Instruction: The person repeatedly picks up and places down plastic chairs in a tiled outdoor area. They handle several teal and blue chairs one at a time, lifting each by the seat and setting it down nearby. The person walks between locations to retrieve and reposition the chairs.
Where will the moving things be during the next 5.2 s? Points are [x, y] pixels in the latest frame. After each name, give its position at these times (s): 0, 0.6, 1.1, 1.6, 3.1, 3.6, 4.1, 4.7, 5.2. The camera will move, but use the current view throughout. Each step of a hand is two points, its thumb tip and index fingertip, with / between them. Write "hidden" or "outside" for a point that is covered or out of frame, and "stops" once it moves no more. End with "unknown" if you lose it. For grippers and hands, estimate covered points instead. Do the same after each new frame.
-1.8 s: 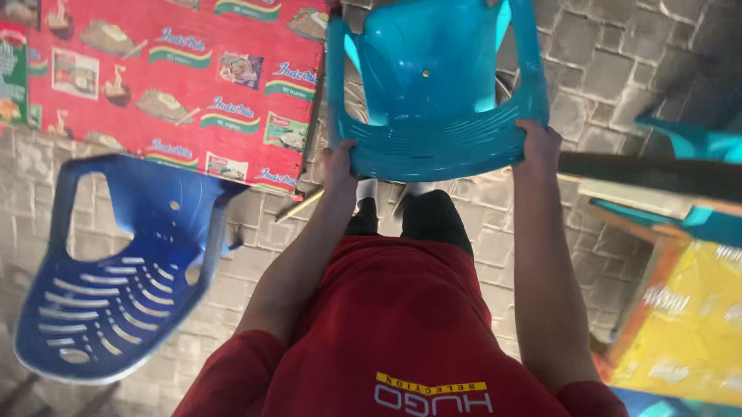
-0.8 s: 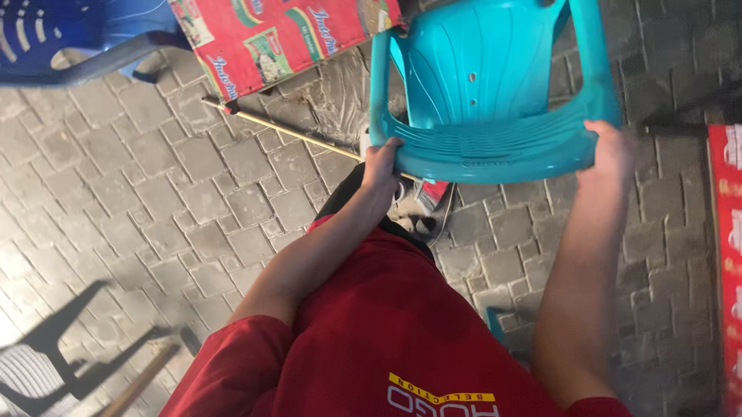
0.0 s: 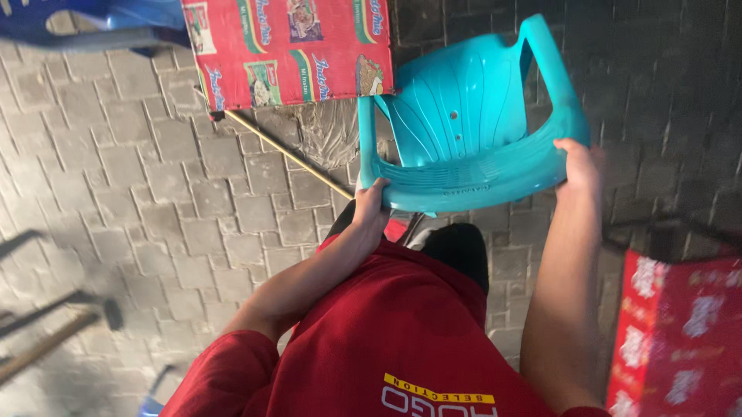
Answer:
teal plastic armchair: [461, 127] [511, 115] [514, 76] [517, 34] outside outside outside outside outside
left hand: [386, 178]/[388, 175] [462, 179]/[467, 179] [492, 157]/[490, 158] [513, 131]/[508, 131] outside outside outside outside outside
right hand: [557, 142]/[566, 135] [636, 59]/[630, 57] outside outside outside outside outside outside outside

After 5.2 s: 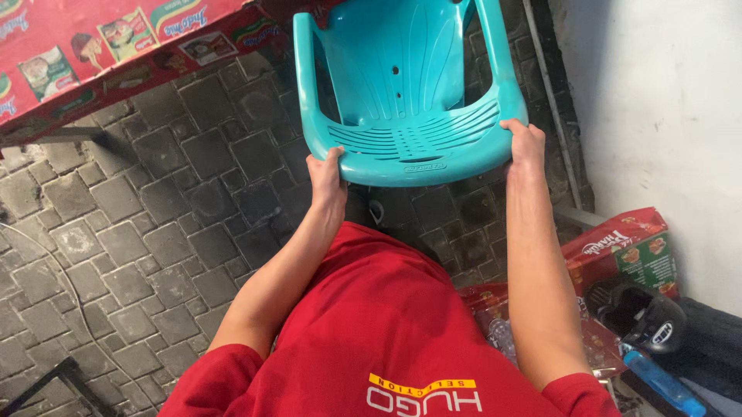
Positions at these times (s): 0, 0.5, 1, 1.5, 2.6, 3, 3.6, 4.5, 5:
teal plastic armchair: [401, 90] [432, 58] [469, 62] [473, 73] [475, 91] [468, 102] [463, 80] stops
left hand: [341, 147]/[340, 142] [383, 126]/[379, 121] [437, 138]/[416, 135] [448, 145]/[429, 145] [445, 149]/[427, 150] [441, 164]/[416, 168] [439, 172]/[427, 156] [219, 187]/[214, 181] [141, 222]/[138, 218]
right hand: [504, 119]/[503, 121] [539, 81]/[539, 80] [571, 81]/[567, 77] [579, 83]/[563, 86] [556, 127]/[543, 117] [538, 145]/[531, 143] [480, 158]/[492, 148] [266, 124]/[264, 121] [116, 131]/[114, 130]

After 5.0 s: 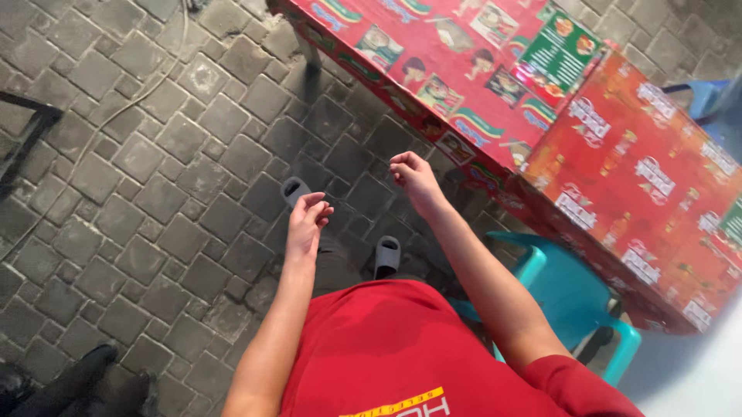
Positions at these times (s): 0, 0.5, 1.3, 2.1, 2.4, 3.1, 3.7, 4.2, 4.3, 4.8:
left hand: [322, 202]/[321, 195] [236, 105]/[237, 98] outside outside outside outside outside outside outside outside
right hand: [395, 164]/[394, 161] [315, 66]/[315, 62] outside outside outside outside outside outside outside outside

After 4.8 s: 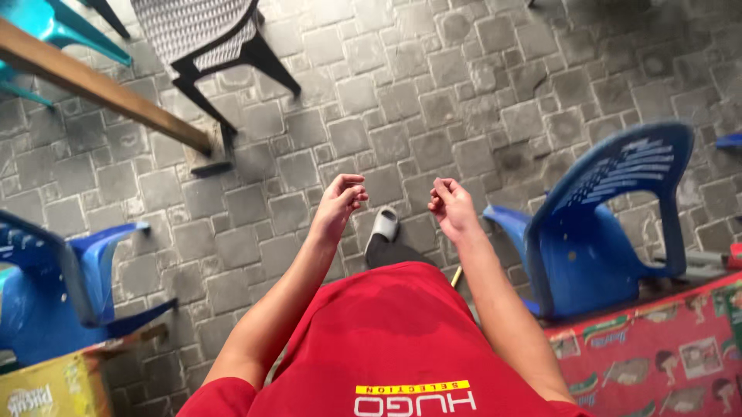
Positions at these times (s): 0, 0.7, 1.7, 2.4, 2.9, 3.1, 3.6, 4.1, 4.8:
left hand: [359, 187]/[361, 179] [366, 36]/[369, 31] outside outside outside outside outside outside outside
right hand: [439, 180]/[439, 183] [424, 27]/[425, 27] outside outside outside outside outside outside outside

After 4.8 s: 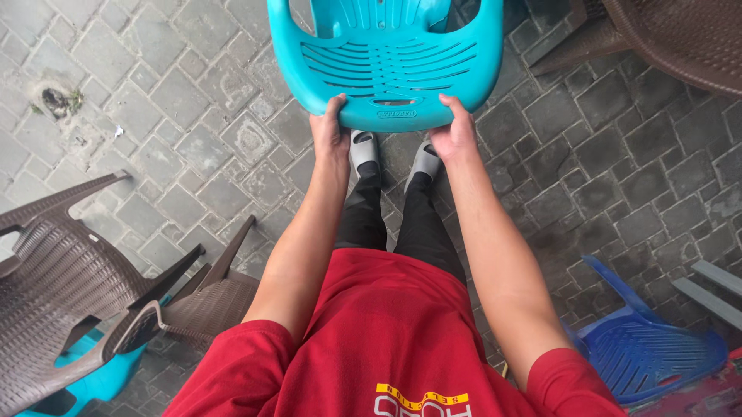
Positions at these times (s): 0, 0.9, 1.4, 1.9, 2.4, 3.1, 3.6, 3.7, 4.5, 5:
teal plastic armchair: [384, 35] [418, 131] [448, 165] [487, 220] [521, 283] [562, 328] [583, 328] [574, 321] [416, 335] [392, 368]
left hand: [343, 87]/[330, 74] [371, 184]/[361, 175] [386, 210]/[377, 196] [409, 241]/[405, 226] [452, 280]/[452, 263] [501, 329]/[498, 315] [514, 335]/[511, 314] [505, 330]/[499, 310] [393, 362]/[383, 347] [388, 394]/[381, 383]
right hand: [443, 94]/[440, 77] [478, 179]/[479, 155] [496, 217]/[496, 196] [501, 279]/[504, 260] [514, 330]/[519, 314] [557, 364]/[558, 348] [580, 369]/[583, 349] [583, 363]/[586, 343] [481, 355]/[477, 328] [450, 364]/[445, 347]

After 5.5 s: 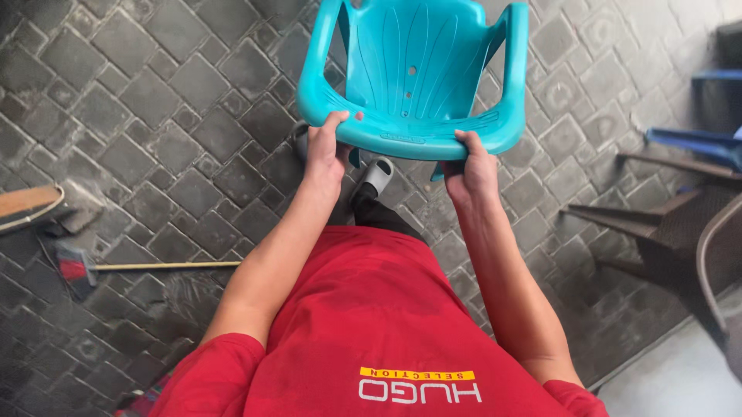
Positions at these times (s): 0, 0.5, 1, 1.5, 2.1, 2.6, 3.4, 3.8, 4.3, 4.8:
teal plastic armchair: [412, 83] [223, 105] [65, 224] [33, 316] outside outside outside outside outside outside
left hand: [345, 113]/[344, 106] [197, 170]/[192, 161] [96, 283]/[92, 279] [96, 351]/[102, 354] [33, 390]/[42, 392] [13, 403]/[16, 401] outside outside outside outside
right hand: [461, 132]/[463, 130] [290, 118]/[293, 112] [114, 195]/[113, 183] [39, 270]/[38, 266] outside outside outside outside outside outside

